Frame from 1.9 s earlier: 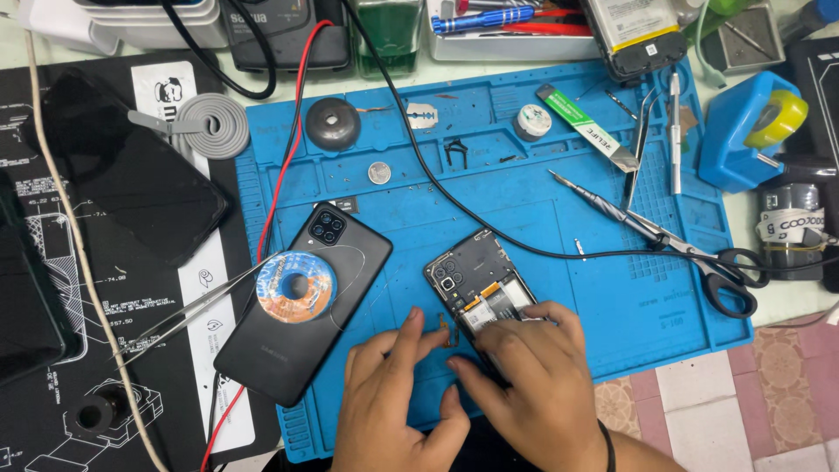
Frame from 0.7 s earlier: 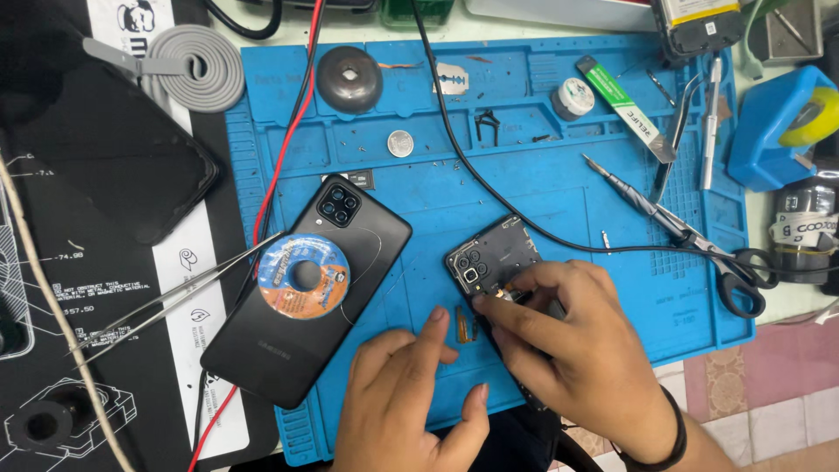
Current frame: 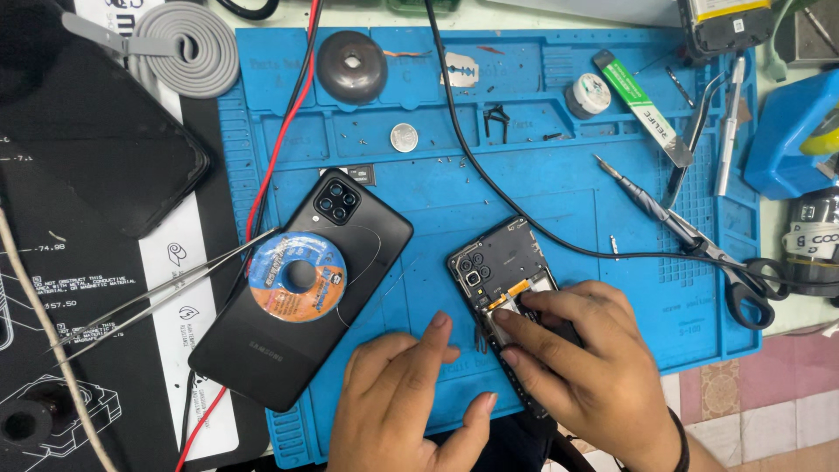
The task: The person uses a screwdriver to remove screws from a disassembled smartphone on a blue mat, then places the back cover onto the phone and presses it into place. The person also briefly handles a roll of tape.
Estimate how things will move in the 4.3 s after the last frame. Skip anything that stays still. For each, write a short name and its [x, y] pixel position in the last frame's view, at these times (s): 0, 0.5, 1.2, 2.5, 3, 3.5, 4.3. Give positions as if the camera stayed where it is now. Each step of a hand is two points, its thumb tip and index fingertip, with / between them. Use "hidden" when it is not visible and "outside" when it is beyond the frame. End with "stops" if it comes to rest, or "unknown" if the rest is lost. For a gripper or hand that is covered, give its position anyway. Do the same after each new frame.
black phone back cover: [302, 290] [302, 290] [302, 290] [324, 309] [306, 306] [357, 382] [463, 385]
opened smartphone with exposed battery: [519, 309] [521, 313] [531, 348] [529, 334] [535, 332] [541, 330] [521, 313]
blue solder wire spool: [298, 277] [298, 277] [309, 278] outside stops
small orange flex cable: [478, 338] [478, 338] [478, 338] [478, 338] [478, 338] [478, 338] [480, 320]
left hand: [482, 398]/[443, 319] [486, 401]/[452, 322] [347, 372]/[284, 291] [332, 402]/[265, 287] [325, 404]/[238, 269] outside/[351, 341] outside/[464, 337]
right hand: [506, 356]/[504, 317] [512, 356]/[523, 315] [552, 375]/[563, 336] [562, 357]/[563, 309] [597, 400]/[598, 355] [474, 396]/[509, 369] [498, 346]/[533, 293]

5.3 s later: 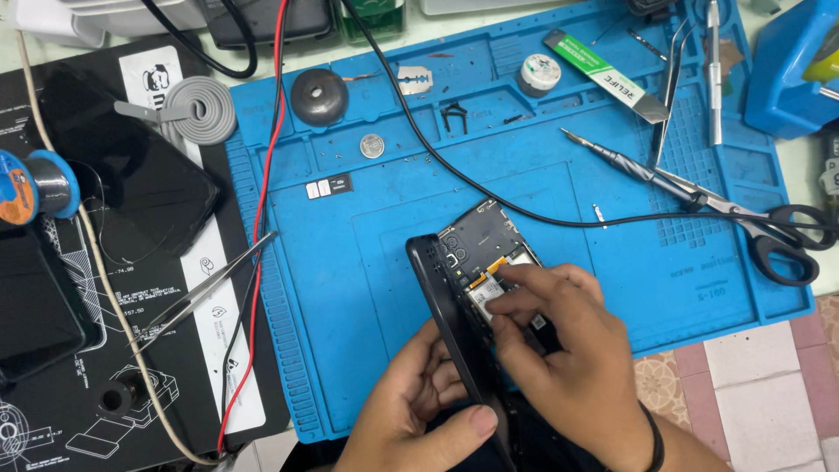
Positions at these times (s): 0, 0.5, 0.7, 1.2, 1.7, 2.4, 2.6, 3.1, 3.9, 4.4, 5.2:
tiny silver metal bracket: [599, 215] [599, 215] [599, 215] [599, 215] [599, 215] [599, 215] [599, 215] [599, 215] [599, 215] [598, 239] [596, 276]
left hand: [487, 417]/[467, 306] [489, 418]/[460, 308] [491, 419]/[459, 309] [488, 417]/[464, 312] [492, 418]/[464, 312] [458, 388]/[460, 326] [455, 385]/[462, 327] [456, 361]/[477, 322] [434, 329]/[468, 334] [439, 346]/[463, 324] [490, 422]/[446, 323]
right hand: [502, 318]/[510, 265] [485, 333]/[496, 279] [485, 328]/[497, 280] [477, 328]/[482, 275] [492, 320]/[502, 278] [484, 318]/[495, 276] [483, 316]/[496, 270] [482, 322]/[497, 276] [617, 239]/[646, 186] [595, 198]/[596, 159] [633, 278]/[624, 268]

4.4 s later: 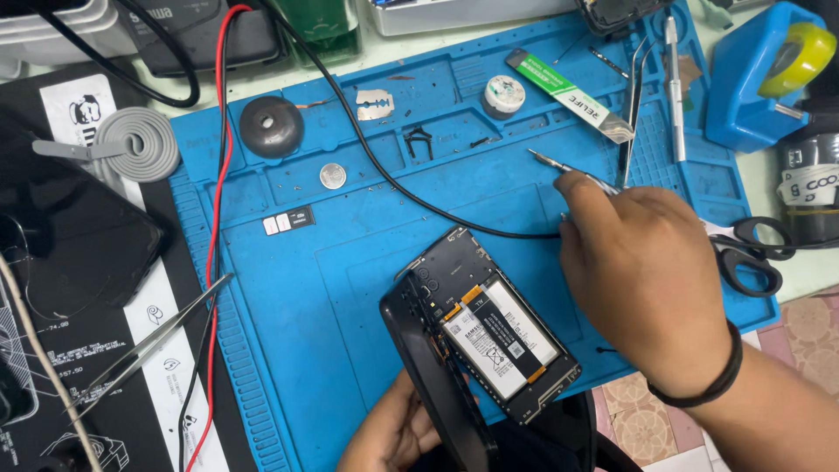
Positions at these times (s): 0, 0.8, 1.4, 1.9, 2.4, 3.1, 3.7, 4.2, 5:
black phone back cover: [435, 378] [434, 383] [409, 380] [404, 374] [444, 371] stops
small orange flex cable: [443, 349] [441, 348] [422, 350] [419, 353] [449, 344] [445, 342] hidden hidden hidden
tiny silver metal bracket: [571, 259] [572, 298] [595, 323] [627, 356] [667, 396] [542, 363] [464, 342] [453, 337] hidden
left hand: [417, 379]/[442, 348] [473, 465]/[423, 354] [394, 368]/[431, 356] [396, 361]/[431, 353] [416, 355]/[449, 354] [471, 453]/[434, 346] [443, 448]/[438, 348] [420, 443]/[442, 350] [435, 434]/[442, 352]
right hand: [568, 223]/[567, 185] [609, 302]/[599, 291] [614, 344]/[636, 313] [624, 384]/[671, 358] [662, 412]/[706, 391] [498, 377]/[494, 363] [480, 358]/[476, 337] [471, 354]/[469, 332] [464, 357]/[463, 337]

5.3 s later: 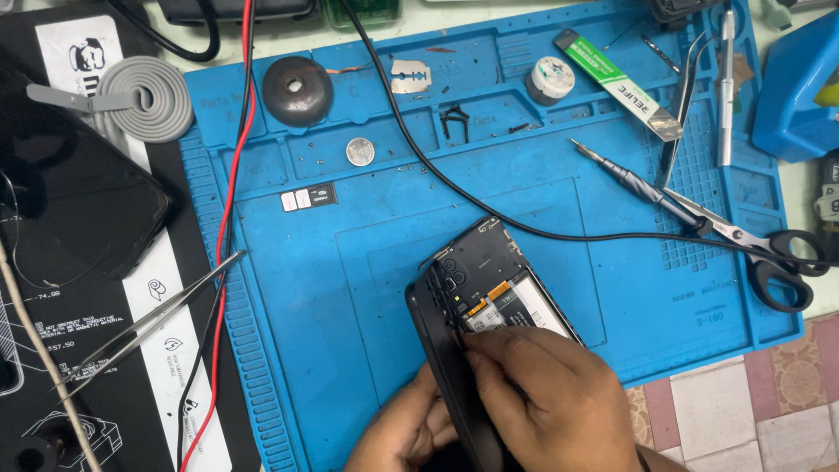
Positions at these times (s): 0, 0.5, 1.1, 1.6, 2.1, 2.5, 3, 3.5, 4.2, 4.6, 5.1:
black phone back cover: [452, 374] [452, 375] [457, 377] [459, 375] [464, 376] [461, 374] [455, 378] [459, 379] [480, 376] stops
left hand: [452, 429]/[455, 351] [446, 435]/[456, 347] [429, 376]/[461, 343] [431, 376]/[463, 346] [431, 363]/[470, 343] [429, 367]/[467, 337] [427, 355]/[471, 340] [428, 365]/[477, 353] [439, 366]/[488, 354] stops
right hand: [480, 359]/[478, 339] [492, 377]/[476, 346] [488, 381]/[477, 348] [484, 366]/[477, 334] [488, 372]/[476, 333] [491, 365]/[477, 332] [494, 349]/[478, 345] [481, 344]/[476, 354] [487, 344]/[481, 348] [491, 344]/[490, 359] [490, 343]/[485, 353]

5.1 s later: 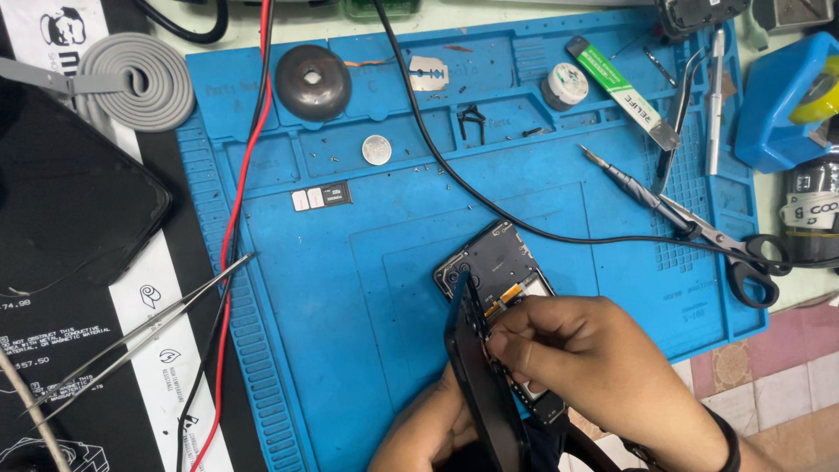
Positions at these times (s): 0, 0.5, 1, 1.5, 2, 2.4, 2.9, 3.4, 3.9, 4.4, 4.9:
right hand: [501, 344]/[493, 354] [501, 349]/[484, 343] [499, 349]/[482, 344] [501, 351]/[489, 350] [508, 363]/[495, 338] [497, 358]/[495, 350] stops

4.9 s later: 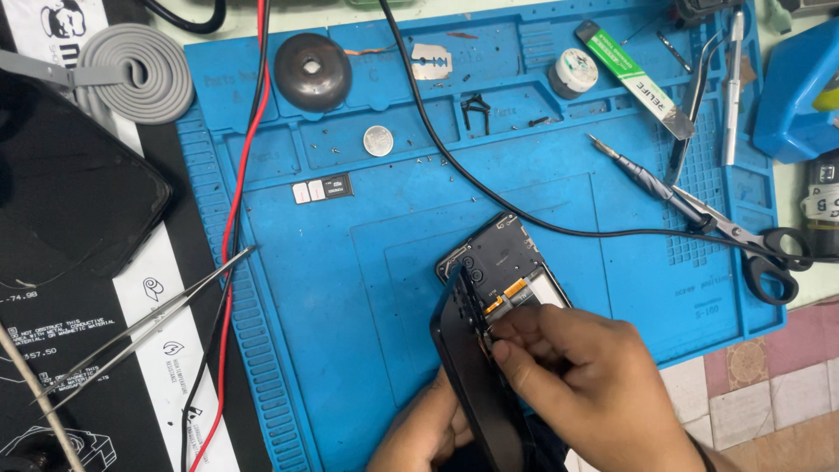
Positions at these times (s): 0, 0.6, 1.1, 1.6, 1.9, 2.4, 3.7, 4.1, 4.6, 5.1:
black phone back cover: [477, 376] [481, 378] [475, 377] [474, 372] [465, 375] [459, 375] [423, 361] [427, 359] [424, 370] [431, 365]
opened smartphone with exposed battery: [523, 307] [523, 307] [523, 307] [531, 321] stops
small orange flex cable: hidden hidden [481, 344] [473, 343] [466, 341] [461, 340] [435, 333] [442, 326] [446, 332] [451, 327]
left hand: [454, 373]/[483, 347] [449, 373]/[475, 346] [449, 371]/[472, 342] [518, 451]/[447, 323] [519, 456]/[439, 319] [508, 448]/[434, 324] [448, 420]/[409, 340] [444, 425]/[391, 341] [382, 417]/[336, 344] [378, 432]/[320, 345]
right hand: [503, 356]/[502, 336] [507, 376]/[505, 356] [515, 364]/[515, 338] [542, 330]/[533, 299] [494, 322]/[478, 304] [562, 287]/[549, 265] [501, 463]/[487, 437] [493, 458]/[481, 437] [472, 450]/[463, 433] [469, 442]/[466, 433]

